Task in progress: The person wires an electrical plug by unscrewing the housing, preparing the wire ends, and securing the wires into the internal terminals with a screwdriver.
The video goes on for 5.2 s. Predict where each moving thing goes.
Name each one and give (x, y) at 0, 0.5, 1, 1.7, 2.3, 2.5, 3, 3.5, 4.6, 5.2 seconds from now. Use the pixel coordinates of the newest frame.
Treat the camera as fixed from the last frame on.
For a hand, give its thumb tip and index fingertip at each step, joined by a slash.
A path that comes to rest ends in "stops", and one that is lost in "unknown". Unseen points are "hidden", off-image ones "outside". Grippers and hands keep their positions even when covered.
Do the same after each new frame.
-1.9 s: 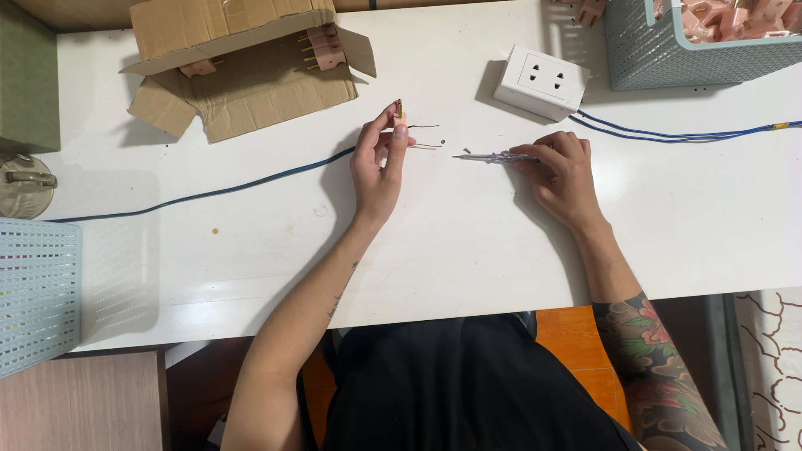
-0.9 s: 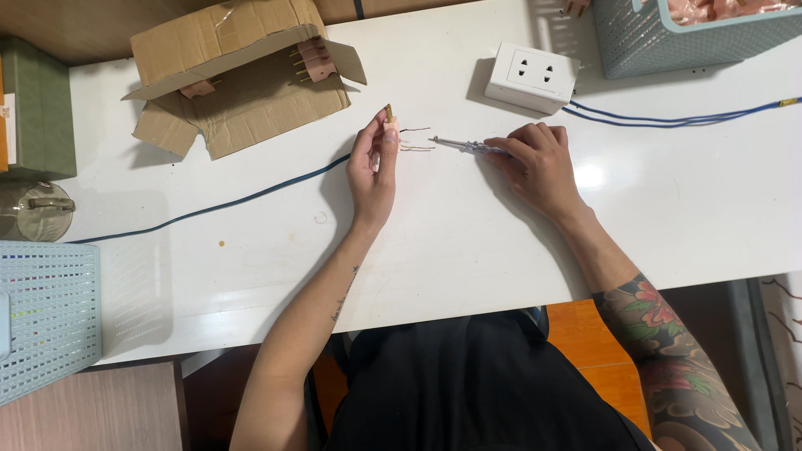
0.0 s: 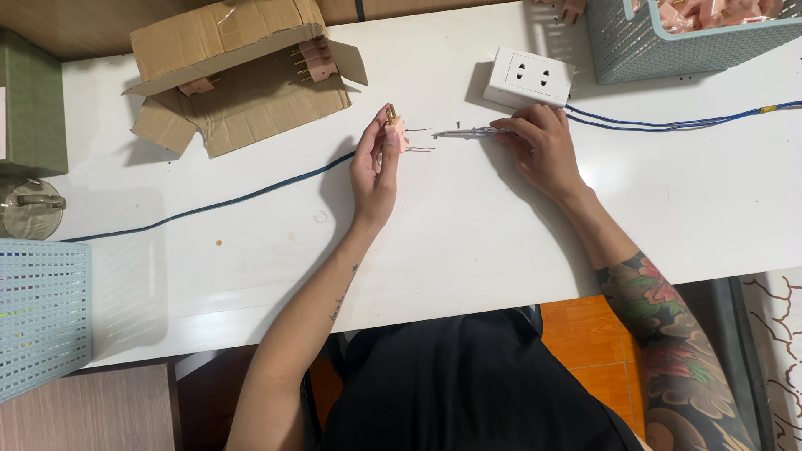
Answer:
clear-handled tester screwdriver: (479, 132) (466, 150) (486, 136) (502, 119) stops
pink plug body: (396, 132) (396, 132) (403, 133) (454, 173) (459, 179) (459, 179) (458, 175) (450, 171) (443, 171) (439, 184)
pink plug cover: (400, 132) (398, 131) (405, 132) (455, 173) (464, 179) (463, 180) (460, 176) (451, 171) (479, 142) (479, 150)
small metal screw: (459, 124) (451, 142) stops
left hand: (393, 134)/(387, 108) (389, 135)/(384, 107) (396, 140)/(392, 108) (445, 171)/(444, 152) (450, 173)/(461, 157) (452, 172)/(463, 154) (450, 173)/(453, 147) (461, 195)/(449, 141) (451, 188)/(445, 143) (446, 197)/(450, 158)
right hand: (498, 132)/(498, 126) (483, 158)/(484, 149) (502, 146)/(501, 135) (464, 194)/(475, 148) (459, 198)/(464, 163) (460, 197)/(466, 163) (465, 189)/(465, 156) (465, 183)/(466, 154) (485, 155)/(488, 133) (495, 141)/(496, 143)

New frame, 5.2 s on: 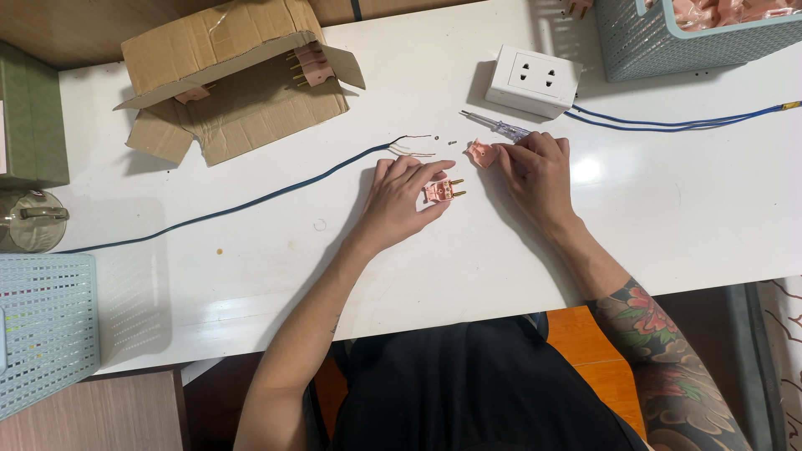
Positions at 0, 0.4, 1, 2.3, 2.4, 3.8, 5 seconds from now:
clear-handled tester screwdriver: (501, 128) (500, 127) (530, 135) (456, 180) (455, 180) (432, 180) (443, 184)
left hand: (446, 205)/(450, 166) (444, 204)/(438, 172) (443, 197)/(438, 183) (443, 205)/(427, 193) (442, 205)/(428, 193) (443, 203)/(424, 195) (448, 200)/(436, 189)
right hand: (497, 147)/(498, 148) (512, 138)/(520, 123) (546, 133)/(553, 126) (471, 189)/(489, 174) (471, 189)/(489, 174) (477, 189)/(481, 147) (476, 183)/(479, 152)

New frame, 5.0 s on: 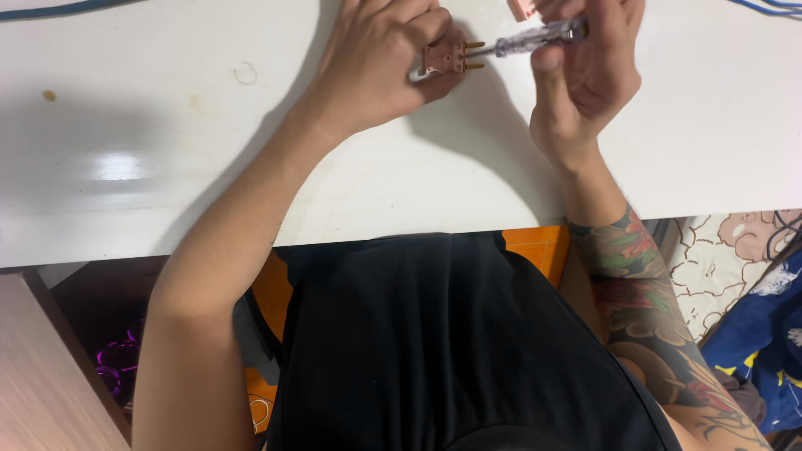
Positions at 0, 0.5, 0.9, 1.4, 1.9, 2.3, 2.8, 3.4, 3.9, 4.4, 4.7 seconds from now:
clear-handled tester screwdriver: (521, 43) (527, 47) (528, 51) outside outside stops
small pink retaining clip: (459, 56) (461, 60) (462, 60) (468, 57) (467, 59) (464, 60) (504, 15) (496, 12) stops
dark blue cable with stripped ends: (69, 9) (69, 9) (69, 9) (69, 9) (69, 9) (69, 9) (69, 9) (69, 9) (56, 17) stops
left hand: (469, 68)/(452, 45) (472, 66)/(440, 57) (476, 70)/(448, 56) (469, 72)/(463, 45) (456, 69)/(458, 43) (453, 72)/(444, 40) (458, 72)/(438, 51) outside outside outside outside
right hand: (552, 50)/outside (553, 58)/outside (548, 58)/outside outside outside (464, 78)/(474, 38) (506, 26)/outside (529, 7)/outside outside (556, 0)/outside (523, 29)/(522, 20)

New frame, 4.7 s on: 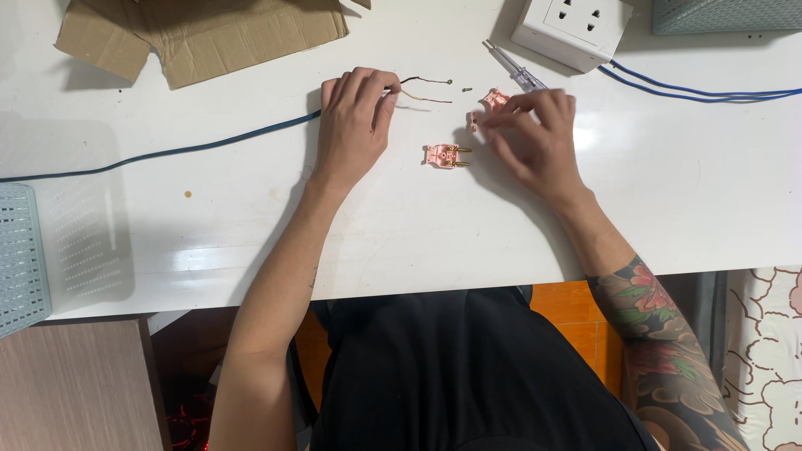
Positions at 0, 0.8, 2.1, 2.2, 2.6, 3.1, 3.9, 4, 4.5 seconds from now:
brass plug pin: (461, 149) (464, 147) (465, 151) (468, 152) (466, 151) (464, 148) (463, 139) (463, 137) (468, 130)
left hand: (389, 92)/(395, 94) (459, 174)/(454, 138) (470, 156)/(453, 148) (473, 154)/(456, 149) (471, 150)/(447, 150) (466, 149)/(453, 145) (446, 161)/(440, 147) stops
right hand: (489, 129)/(488, 124) (469, 149)/(475, 142) (469, 152)/(466, 140) (475, 152)/(471, 144) (476, 152)/(470, 145) (473, 153)/(469, 144) (465, 135)/(466, 132) (466, 134)/(465, 132) (461, 161)/(455, 152)

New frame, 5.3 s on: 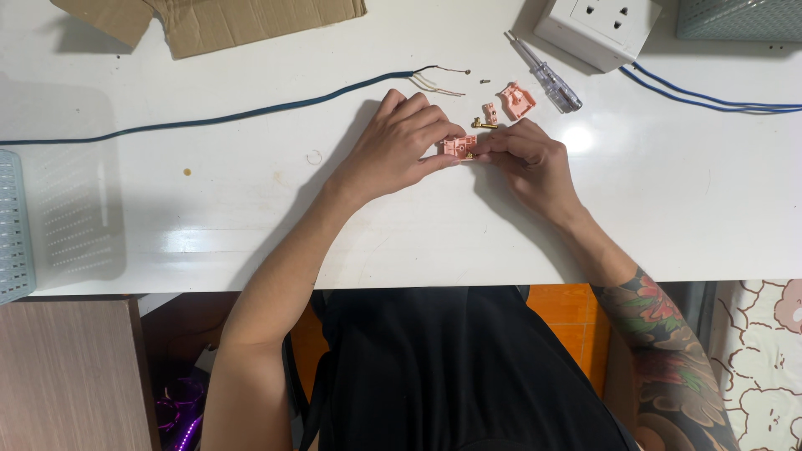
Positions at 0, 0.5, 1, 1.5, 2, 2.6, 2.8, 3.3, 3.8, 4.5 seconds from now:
brass plug pin: (484, 125) (484, 125) (484, 125) (483, 125) (477, 133) (472, 128) (473, 137) stops
brass plug pin: (476, 157) (468, 157) (491, 150) stops
left hand: (459, 160)/(456, 139) (455, 157)/(454, 137) (454, 163)/(454, 133) outside (506, 237)/(510, 221) (463, 146)/(466, 131) (470, 146)/(476, 137) (472, 149)/(474, 151) (470, 144)/(474, 137) (470, 143)/(476, 139)
right hand: (475, 153)/(472, 152) (474, 155)/(471, 154) (500, 153)/(500, 152) (478, 124)/(481, 114) (484, 122)/(481, 125) (479, 131)/(480, 127) (482, 141)/(479, 137) (482, 145)/(477, 132) (490, 138)/(479, 130) (482, 143)/(478, 132)

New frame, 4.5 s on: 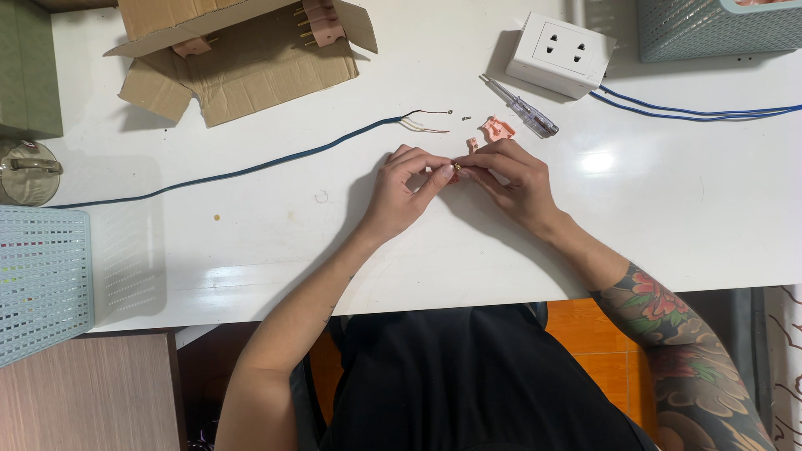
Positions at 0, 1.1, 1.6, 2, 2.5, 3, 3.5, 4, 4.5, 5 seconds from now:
brass plug pin: (455, 167) (456, 166) (468, 125) (465, 127) (452, 139) stops
left hand: (449, 170)/(456, 166) (449, 172)/(452, 167) (435, 120)/(430, 96) (434, 131)/(433, 130) (440, 141)/(443, 137) (436, 141)/(445, 137) (438, 144)/(448, 137) (434, 143)/(444, 142) (438, 150)/(447, 142) (440, 149)/(449, 140)
right hand: (464, 169)/(457, 159) (460, 171)/(457, 159) (472, 129)/(471, 121) (463, 130)/(465, 123) (453, 141)/(455, 135) (454, 140)/(453, 134) (453, 142)/(450, 136) (454, 142)/(451, 134) (450, 146)/(450, 135) (452, 149)/(454, 137)

